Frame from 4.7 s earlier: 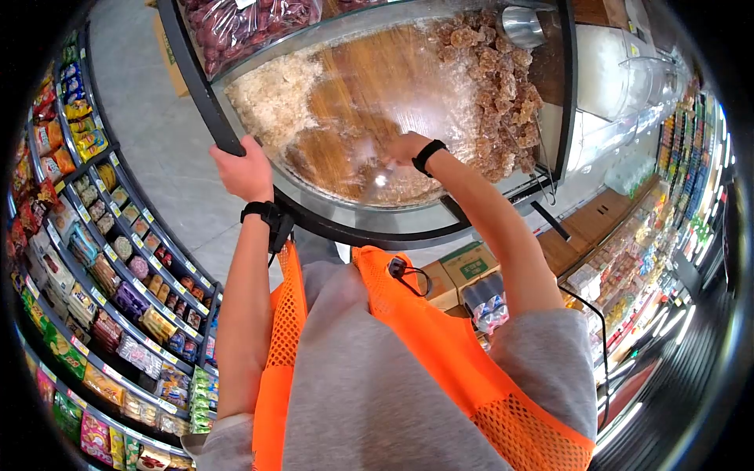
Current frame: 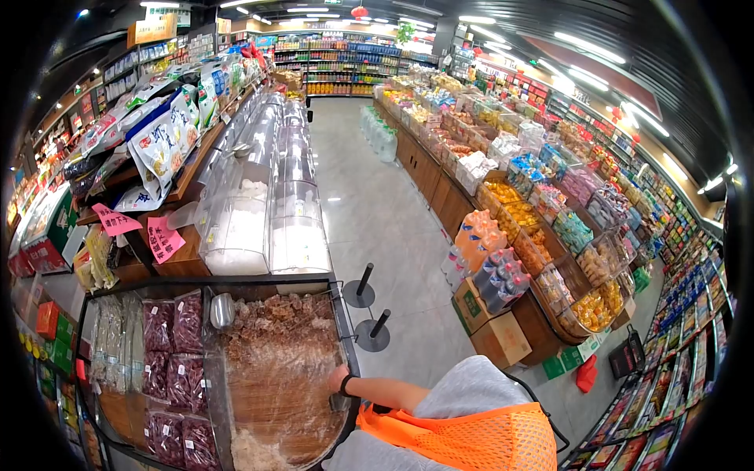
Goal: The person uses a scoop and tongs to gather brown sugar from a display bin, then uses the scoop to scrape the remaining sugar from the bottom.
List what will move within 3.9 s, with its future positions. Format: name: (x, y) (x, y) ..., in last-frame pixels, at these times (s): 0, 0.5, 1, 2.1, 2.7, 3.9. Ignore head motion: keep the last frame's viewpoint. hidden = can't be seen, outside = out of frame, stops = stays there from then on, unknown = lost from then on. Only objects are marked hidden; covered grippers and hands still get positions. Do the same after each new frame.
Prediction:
small metal scoop: (338, 402) (338, 402) (338, 402) (303, 397) (257, 411) (219, 437)

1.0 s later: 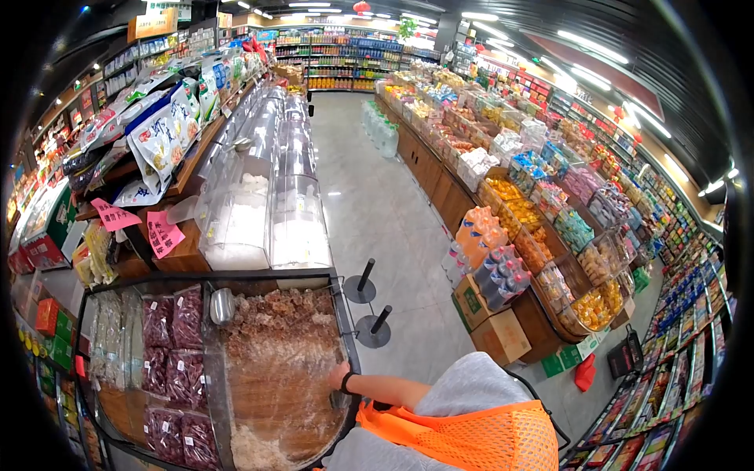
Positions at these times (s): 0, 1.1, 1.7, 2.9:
small metal scoop: (338, 399) (303, 393) (257, 408) (219, 434)

